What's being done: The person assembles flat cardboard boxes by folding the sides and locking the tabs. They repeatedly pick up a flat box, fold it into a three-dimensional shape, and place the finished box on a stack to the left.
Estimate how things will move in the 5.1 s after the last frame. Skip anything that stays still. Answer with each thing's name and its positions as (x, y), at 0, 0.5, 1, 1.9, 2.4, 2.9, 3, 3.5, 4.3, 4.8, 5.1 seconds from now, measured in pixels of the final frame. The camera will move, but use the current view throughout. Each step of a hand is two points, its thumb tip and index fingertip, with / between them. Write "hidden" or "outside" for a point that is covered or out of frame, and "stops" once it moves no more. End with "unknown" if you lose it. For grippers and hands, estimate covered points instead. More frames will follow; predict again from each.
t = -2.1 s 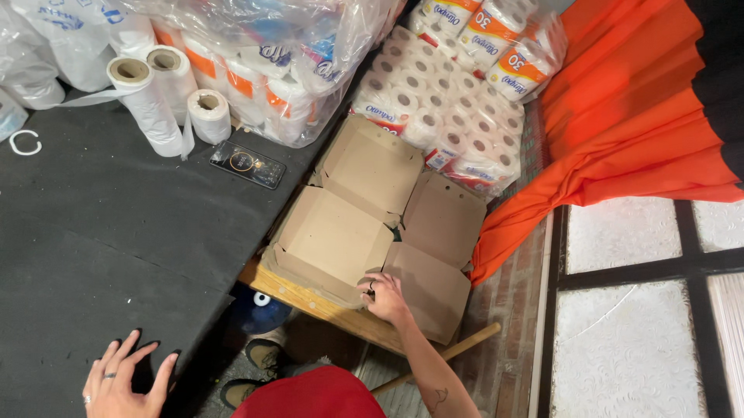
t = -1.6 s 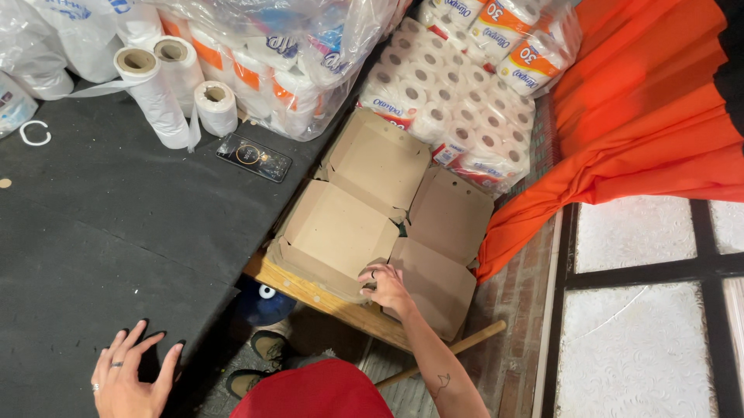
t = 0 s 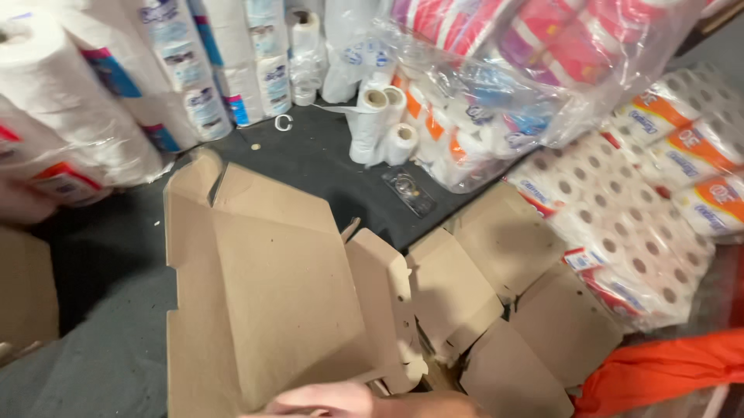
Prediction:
brown cardboard clamshell box: (305, 290) (246, 307) (182, 299) (363, 210) (449, 242) (545, 278) (565, 286) (463, 290) stops
brown cardboard clamshell box: hidden hidden hidden (212, 328) (219, 313) (222, 311) (219, 312) (216, 306) (211, 297) (217, 292) (221, 283)
right hand: (298, 411)/(275, 405) outside outside (486, 194)/(483, 199) unknown

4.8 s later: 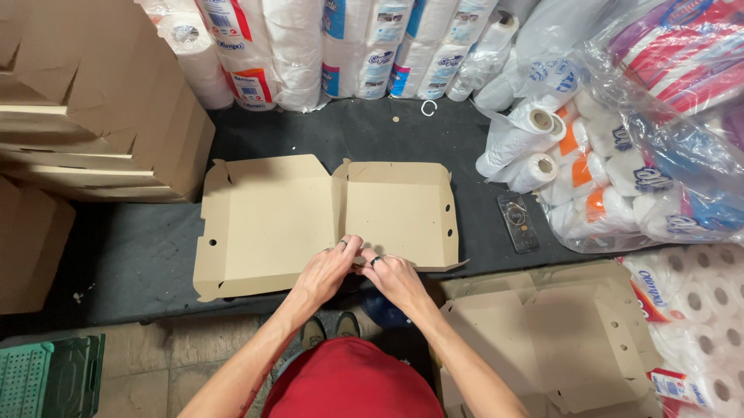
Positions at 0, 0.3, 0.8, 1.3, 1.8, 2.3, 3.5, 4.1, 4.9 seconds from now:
brown cardboard clamshell box: (331, 223) (337, 217) (379, 205) (374, 200) (379, 196) (377, 196) (339, 194) (352, 202) (354, 204)
left hand: (337, 269)/(354, 251) (353, 268)/(350, 247) (279, 289)/(280, 281) (290, 268)/(287, 266) (290, 268)/(285, 269) (310, 266)/(303, 262) (376, 263)/(370, 257) (314, 278)/(334, 249) (321, 255)/(318, 261)
right hand: (362, 269)/(369, 267) (369, 259)/(373, 261) (379, 270)/(366, 253) (337, 258)/(347, 264) (334, 261)/(340, 266) (347, 266)/(344, 269) (425, 287)/(427, 284) (444, 279)/(439, 270) (350, 257)/(356, 257)

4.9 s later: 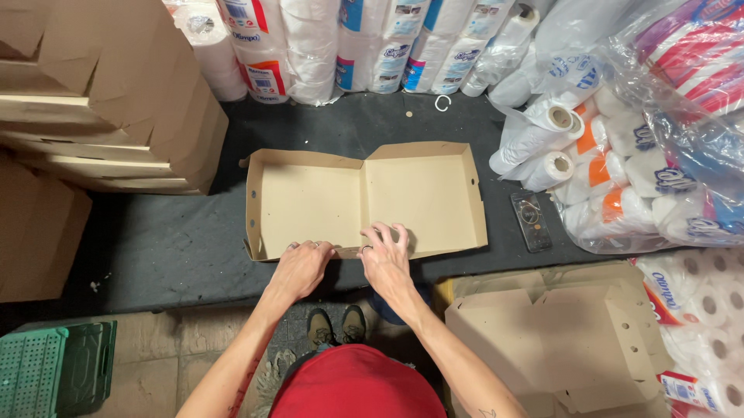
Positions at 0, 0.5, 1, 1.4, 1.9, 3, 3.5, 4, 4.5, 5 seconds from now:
brown cardboard clamshell box: (365, 202) (363, 201) (363, 189) (341, 170) (342, 164) (341, 166) (341, 163) (346, 189) (342, 216) (344, 217)
left hand: (331, 253)/(327, 258) (318, 265)/(322, 255) (277, 294)/(316, 269) (343, 289)/(376, 269) (356, 268)/(353, 253) (290, 255)/(289, 256) (301, 274)/(309, 266) (298, 272)/(307, 265) (307, 245)/(290, 247) (308, 248)/(293, 251)
right hand: (360, 255)/(365, 256) (346, 270)/(347, 269) (409, 221)/(417, 220) (395, 186)/(402, 162) (375, 269)/(378, 254) (367, 269)/(364, 254) (376, 197)/(386, 169) (399, 197)/(402, 178) (388, 226)/(403, 215) (389, 234)/(397, 225)

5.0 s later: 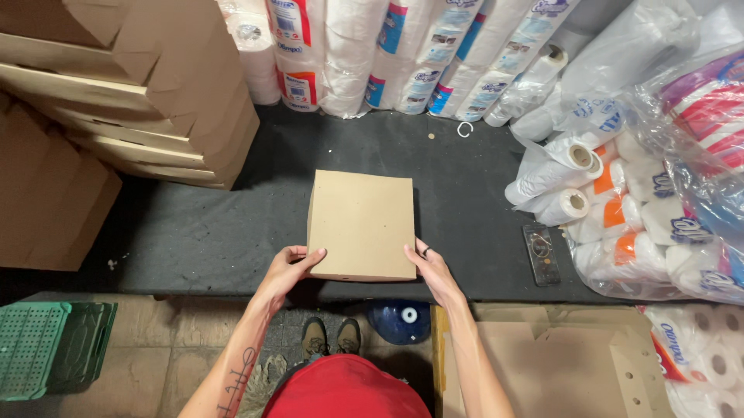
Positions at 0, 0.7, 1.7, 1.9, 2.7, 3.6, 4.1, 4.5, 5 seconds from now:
brown cardboard clamshell box: (555, 369) (555, 369) (555, 369) (555, 369) (597, 386) (394, 215) (388, 225) (387, 226) (400, 227)
brown cardboard clamshell box: (363, 225) (200, 265) (151, 228) stops
left hand: (325, 251)/(309, 253) (199, 311)/(174, 311) (267, 315)/(269, 323) (346, 350)/(343, 350) outside/(473, 376) (347, 260)/(339, 278) (352, 288)/(354, 276) (367, 275)/(373, 274) (375, 281)/(392, 269)
right hand: (405, 248)/(413, 240) (266, 312)/(270, 290) (424, 352)/(439, 343) (452, 380)/(468, 362) (532, 385)/(528, 373) (330, 321)/(326, 287) (407, 296)/(402, 284) (417, 286)/(415, 274) (410, 279)/(410, 267)

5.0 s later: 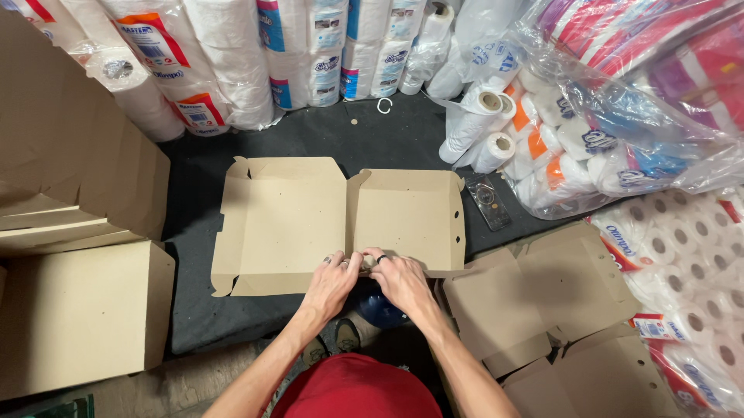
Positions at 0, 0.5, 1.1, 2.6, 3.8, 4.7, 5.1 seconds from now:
brown cardboard clamshell box: (346, 226) (370, 214) (364, 212) (336, 202) (312, 208) (331, 216) (326, 216)
left hand: (342, 285)/(354, 268) (324, 306)/(313, 273) (267, 290)/(271, 287) (342, 277)/(337, 265) (357, 271)/(356, 271) (303, 273)/(301, 279) (308, 270)/(306, 275)
right hand: (372, 273)/(369, 261) (408, 256)/(395, 267) (331, 271)/(338, 276) (370, 330)/(374, 289) (397, 275)/(393, 263) (345, 269)/(350, 268) (336, 268)/(340, 267)

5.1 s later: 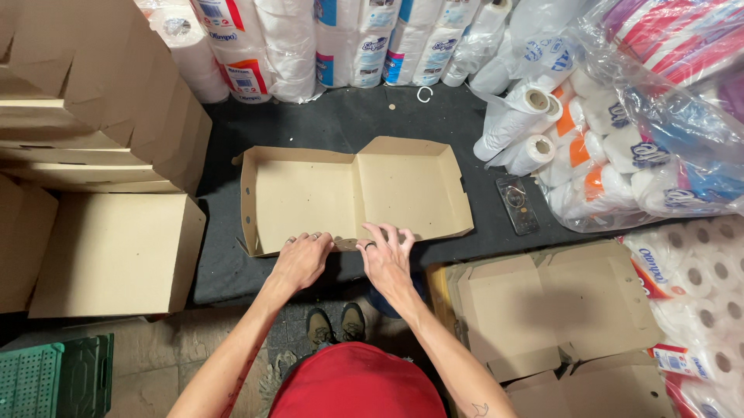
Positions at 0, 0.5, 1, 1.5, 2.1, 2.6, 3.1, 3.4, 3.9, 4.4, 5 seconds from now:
brown cardboard clamshell box: (355, 195) (355, 196) (347, 186) (331, 166) (331, 158) (330, 158) (331, 158) (330, 160) (328, 158) (331, 212) (336, 210)
left hand: (331, 245)/(327, 250) (298, 264)/(302, 248) (273, 306)/(311, 272) (336, 286)/(361, 254) (340, 265)/(341, 244) (250, 255)/(257, 250) (273, 250)/(279, 246) (284, 264)/(288, 261) (283, 266)/(295, 262) (240, 232)/(272, 236) (294, 238)/(283, 241)
right hand: (358, 247)/(362, 247) (349, 255)/(347, 251) (391, 214)/(411, 211) (368, 198)/(381, 174) (359, 264)/(361, 255) (358, 263)/(358, 253) (359, 265)/(357, 253) (375, 262)/(375, 219) (371, 169)/(385, 145) (409, 212)/(394, 213) (379, 228)/(393, 219)

